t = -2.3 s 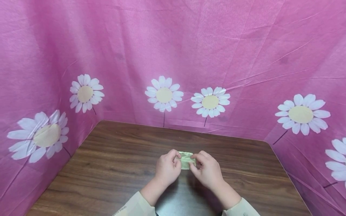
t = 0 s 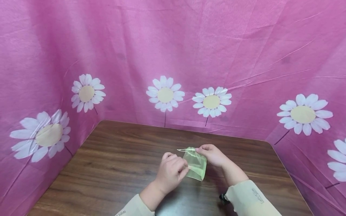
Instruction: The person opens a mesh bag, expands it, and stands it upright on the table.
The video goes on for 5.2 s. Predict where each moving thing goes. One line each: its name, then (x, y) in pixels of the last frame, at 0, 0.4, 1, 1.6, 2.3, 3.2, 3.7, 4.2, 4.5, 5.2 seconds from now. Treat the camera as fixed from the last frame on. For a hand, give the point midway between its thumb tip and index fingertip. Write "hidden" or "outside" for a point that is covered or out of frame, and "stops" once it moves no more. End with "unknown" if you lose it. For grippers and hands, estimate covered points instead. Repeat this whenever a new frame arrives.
green mesh drawstring bag: (195, 164) (195, 158) (198, 159) (198, 159) (192, 159) (193, 162) (193, 162) (193, 157) (193, 155) (194, 154)
left hand: (192, 167) (186, 163) (186, 162) (185, 165) (187, 161) (186, 166) (183, 166) (182, 158) stops
right hand: (200, 155) (207, 149) (210, 151) (211, 152) (201, 158) (201, 160) (202, 158) (204, 154) stops

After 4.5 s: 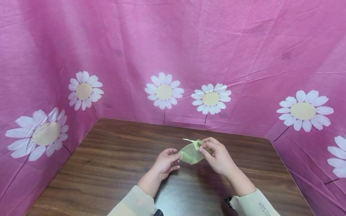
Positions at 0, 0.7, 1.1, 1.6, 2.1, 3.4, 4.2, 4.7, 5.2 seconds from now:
green mesh drawstring bag: (192, 153) (194, 152) (193, 155) (192, 160) (192, 159) (193, 149) (190, 151) (191, 150) (192, 149)
left hand: (182, 155) (181, 157) (185, 157) (186, 161) (186, 162) (199, 167) (197, 167) (190, 159) (182, 149)
right hand: (204, 152) (205, 151) (203, 154) (199, 159) (201, 156) (208, 146) stops

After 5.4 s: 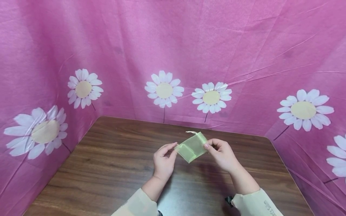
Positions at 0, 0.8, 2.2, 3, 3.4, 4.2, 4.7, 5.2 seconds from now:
green mesh drawstring bag: (192, 148) (195, 149) (192, 158) (192, 152) (192, 153) (194, 154) (192, 158) (192, 160)
left hand: (181, 148) (180, 152) (186, 162) (186, 158) (184, 156) (182, 155) (187, 160) (185, 160)
right hand: (208, 148) (208, 149) (202, 156) (205, 150) (205, 151) (207, 151) (204, 158) (202, 162)

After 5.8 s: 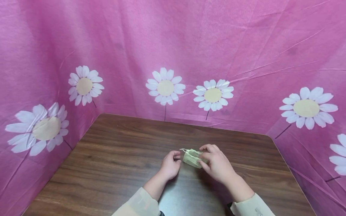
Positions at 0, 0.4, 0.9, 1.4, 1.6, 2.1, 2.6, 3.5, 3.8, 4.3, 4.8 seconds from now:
green mesh drawstring bag: (193, 158) (194, 153) (194, 151) (195, 152) (196, 153) (194, 159) (193, 162) (196, 150) stops
left hand: (184, 159) (184, 157) (186, 153) (187, 155) (185, 154) (188, 159) (188, 161) (185, 153) (185, 148) (186, 148) (184, 151)
right hand: (203, 162) (207, 154) (207, 153) (207, 153) (207, 153) (205, 160) (203, 164) (211, 152) stops

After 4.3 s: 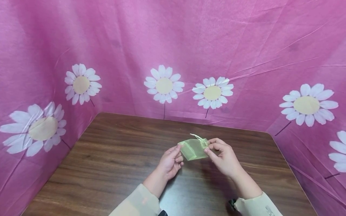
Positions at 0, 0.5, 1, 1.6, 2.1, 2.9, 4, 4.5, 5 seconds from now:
left hand: (186, 147) (183, 150) (186, 153) (189, 158) (188, 158) (186, 157) (197, 166) (194, 163) (188, 156)
right hand: (209, 152) (209, 152) (208, 155) (204, 159) (205, 157) (212, 149) (213, 149) (213, 150) (208, 156)

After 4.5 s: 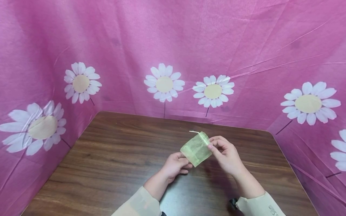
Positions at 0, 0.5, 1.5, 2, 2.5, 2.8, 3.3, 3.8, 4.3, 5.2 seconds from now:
left hand: (194, 162) (188, 155) (195, 167) (201, 165) (198, 168) (197, 165) (188, 151) (189, 154) (189, 155) (193, 156)
right hand: (213, 149) (208, 155) (212, 151) (212, 149) (214, 148) (214, 148) (209, 153) (206, 157) (205, 153) (210, 148)

